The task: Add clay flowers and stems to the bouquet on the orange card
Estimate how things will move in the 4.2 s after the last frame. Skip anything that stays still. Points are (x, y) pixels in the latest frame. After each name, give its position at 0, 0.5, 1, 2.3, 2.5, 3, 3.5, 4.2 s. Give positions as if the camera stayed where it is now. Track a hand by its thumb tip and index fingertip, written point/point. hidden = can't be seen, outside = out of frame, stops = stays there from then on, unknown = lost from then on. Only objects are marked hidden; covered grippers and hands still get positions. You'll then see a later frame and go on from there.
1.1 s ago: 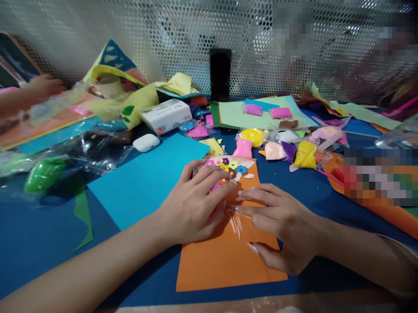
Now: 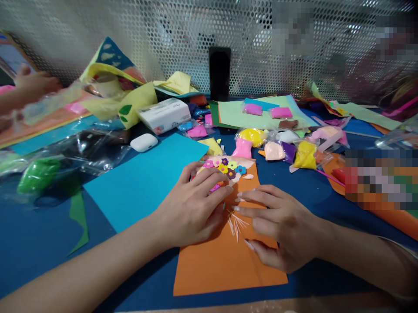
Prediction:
right hand: (249, 237)/(246, 234) (250, 240)/(245, 234) (255, 235)/(249, 228) (250, 227)/(248, 224) (250, 228)/(251, 227) (250, 232)/(251, 232) (248, 226)/(244, 224) (253, 237)/(237, 226)

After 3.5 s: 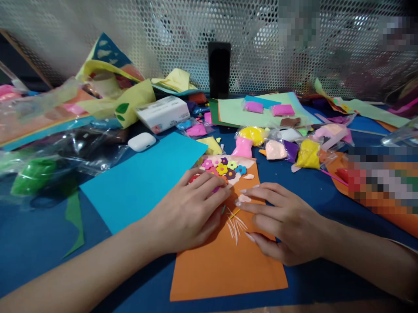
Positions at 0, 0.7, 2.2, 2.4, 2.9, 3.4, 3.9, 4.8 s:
right hand: (248, 228)/(244, 226) (253, 240)/(236, 228) (252, 242)/(237, 220) (252, 239)/(236, 225) (252, 230)/(239, 221) (253, 250)/(232, 222) (253, 245)/(233, 224) (253, 239)/(234, 223)

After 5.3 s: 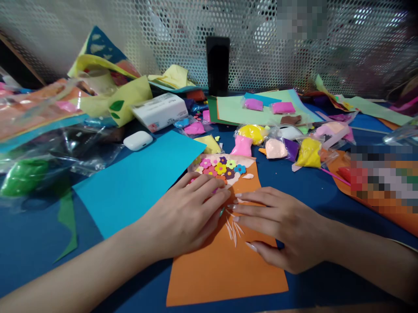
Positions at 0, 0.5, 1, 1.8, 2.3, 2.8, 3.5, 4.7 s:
right hand: (252, 238)/(234, 225) (252, 240)/(233, 221) (256, 238)/(227, 210) (256, 238)/(230, 207) (253, 238)/(229, 207) (251, 239)/(231, 218) (253, 242)/(230, 217) (249, 237)/(234, 220)

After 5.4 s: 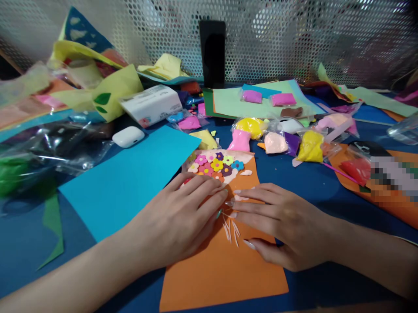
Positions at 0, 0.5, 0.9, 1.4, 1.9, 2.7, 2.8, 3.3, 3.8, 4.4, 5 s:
thin yellow clay strip: hidden hidden hidden hidden (242, 213) (233, 214) (234, 213) (235, 212) (235, 217) stops
right hand: (249, 237)/(231, 219) (249, 236)/(231, 219) (250, 233)/(232, 221) (255, 232)/(232, 220) (264, 243)/(241, 244) (258, 231)/(235, 223) (260, 230)/(241, 224) (257, 226)/(245, 223) (263, 234)/(253, 237) (265, 237)/(251, 238) (263, 237)/(242, 231)

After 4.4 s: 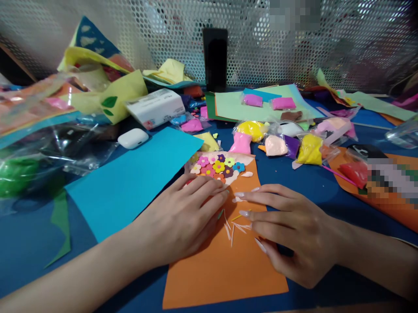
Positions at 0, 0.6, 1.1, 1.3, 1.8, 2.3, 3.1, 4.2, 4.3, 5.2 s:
thin yellow clay strip: (236, 217) (236, 217) (251, 226) (252, 226) (255, 225) (251, 218) (247, 206) stops
bunch of thin pale pink clay strips: (239, 228) (238, 228) (251, 235) (251, 235) (254, 235) (254, 235) (255, 235) (253, 236) (253, 236) (258, 233)
left hand: (222, 207)/(230, 197) (222, 208)/(228, 197) (223, 207)/(230, 198) (224, 207)/(230, 198) (217, 226)/(232, 222) (246, 268)/(262, 228) (244, 261)/(256, 216) (238, 237)/(250, 215) (238, 240)/(255, 216) (255, 292)/(270, 235)
right hand: (265, 237)/(252, 238) (264, 237)/(243, 230) (273, 244)/(253, 240) (274, 241)/(252, 239) (286, 237)/(265, 242) (287, 237)/(267, 242) (286, 235)/(265, 239) (284, 234)/(266, 238) (285, 235)/(266, 238) (282, 235)/(265, 232)

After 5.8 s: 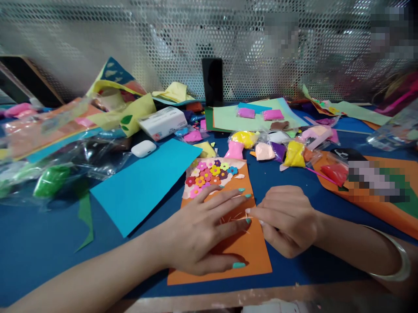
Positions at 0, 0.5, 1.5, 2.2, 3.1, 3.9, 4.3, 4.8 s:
thin pale pink clay strip: (224, 225) (224, 225) (224, 225) (224, 225) (224, 225) (215, 214) (228, 231) hidden
left hand: (241, 264)/(246, 226) (235, 234)/(242, 218) (234, 242)/(244, 219) (228, 228)/(236, 212) (218, 223)/(215, 217) (209, 216)/(206, 226) (221, 229)/(220, 238) (235, 229)/(224, 238)

